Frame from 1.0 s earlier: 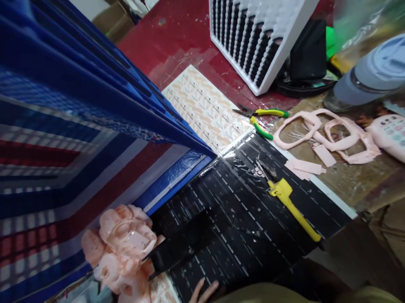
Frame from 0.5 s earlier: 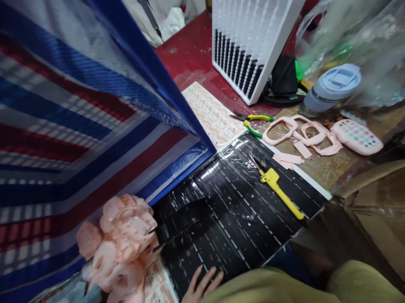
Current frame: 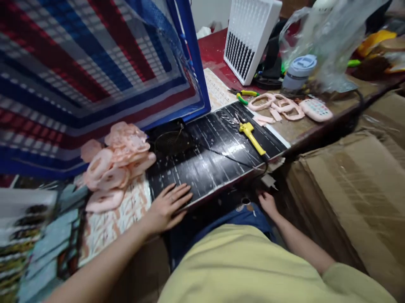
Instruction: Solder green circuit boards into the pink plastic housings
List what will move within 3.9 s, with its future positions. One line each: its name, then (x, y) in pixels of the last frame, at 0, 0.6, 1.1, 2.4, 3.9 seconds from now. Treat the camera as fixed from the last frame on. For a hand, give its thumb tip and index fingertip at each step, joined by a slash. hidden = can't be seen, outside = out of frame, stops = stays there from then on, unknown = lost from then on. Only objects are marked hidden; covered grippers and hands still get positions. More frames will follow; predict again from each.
yellow soldering gun: (249, 134) (250, 136) (228, 158) (235, 145) (194, 182)
left hand: (183, 211)/(194, 199) (215, 218)/(222, 207) (227, 154)/(231, 150) (141, 177)/(137, 164) (159, 212)/(159, 204)

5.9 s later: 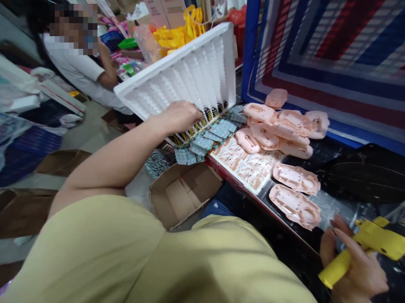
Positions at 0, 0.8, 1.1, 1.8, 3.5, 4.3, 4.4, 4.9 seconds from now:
yellow soldering gun: (370, 242) (362, 240) (361, 236) (340, 231) outside (361, 299) (355, 293) outside
pink plastic housing: (295, 206) (295, 206) (295, 206) (297, 204) (331, 227) stops
green circuit board with brown back: hidden (187, 145) (237, 153) hidden hidden hidden hidden hidden
right hand: (327, 225)/(332, 224) (330, 228)/(333, 223) (305, 225)/(328, 222) (306, 227)/(308, 228) outside (335, 281)/(358, 296) (334, 282)/(355, 295) (355, 291)/(402, 302)

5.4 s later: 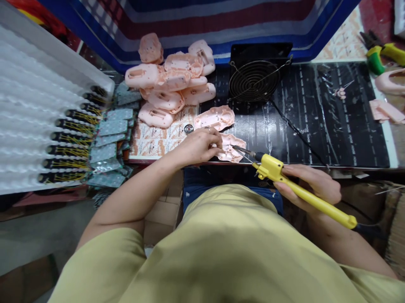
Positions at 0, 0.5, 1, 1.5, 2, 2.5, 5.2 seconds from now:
yellow soldering gun: (283, 178) (284, 175) (286, 175) (281, 181) (272, 179) (286, 179) hidden
left hand: (220, 150)/(219, 151) (219, 144)/(217, 145) (221, 140)/(221, 142) (223, 150)/(220, 151) (223, 146)/(219, 149) (221, 147)/(219, 147) (12, 196)/(53, 186)
right hand: (273, 181)/(284, 170) (274, 178)/(285, 166) (275, 177)/(287, 165) (271, 183)/(282, 173) (264, 183)/(272, 182) (276, 182)/(285, 183) unknown

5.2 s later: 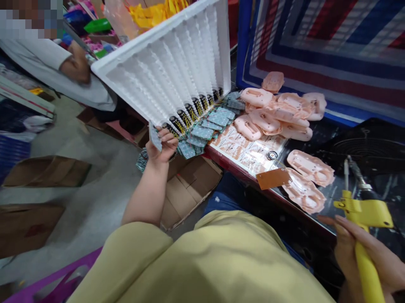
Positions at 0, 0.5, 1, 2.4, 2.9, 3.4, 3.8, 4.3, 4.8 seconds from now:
yellow soldering gun: hidden (358, 226) (343, 211) hidden outside hidden outside outside outside
green circuit board with brown back: (155, 136) (172, 156) (248, 167) outside outside outside outside (391, 270) (367, 261)
left hand: (154, 125)/(168, 132) (170, 149)/(168, 151) (240, 163)/(239, 159) unknown

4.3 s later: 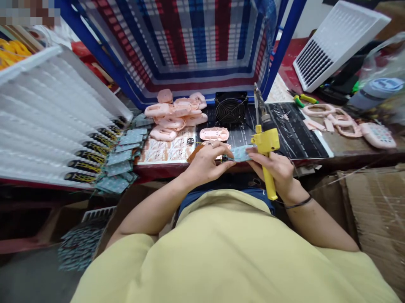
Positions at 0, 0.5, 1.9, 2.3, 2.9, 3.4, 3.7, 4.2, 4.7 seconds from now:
yellow soldering gun: (266, 150) (260, 154) (252, 133) (256, 124) (246, 137) (243, 137) (246, 138) stops
left hand: (233, 162)/(232, 160) (233, 165)/(229, 166) (210, 133)/(211, 135) stops
right hand: (250, 160)/(248, 156) (246, 165)/(243, 159) (241, 141)/(242, 137) (257, 135)/(257, 117) (242, 143)/(245, 133) (239, 142)/(241, 139) (242, 144)/(245, 139) (247, 141)/(252, 120) (243, 141)/(248, 137)

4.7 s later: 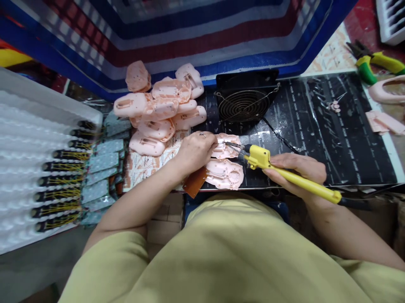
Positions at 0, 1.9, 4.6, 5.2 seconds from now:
yellow soldering gun: (271, 166) (317, 179) hidden (255, 173)
pink plastic housing: (223, 146) (221, 145) (166, 223) (166, 223)
pink plastic housing: hidden hidden (211, 124) (173, 146)
pink plastic housing: hidden hidden (213, 156) (211, 181)
left hand: (213, 143)/(213, 145) (212, 151)/(213, 133) (200, 154)/(195, 125) (173, 161)/(178, 146)
right hand: (263, 171)/(272, 169) (308, 182)/(327, 168) unknown

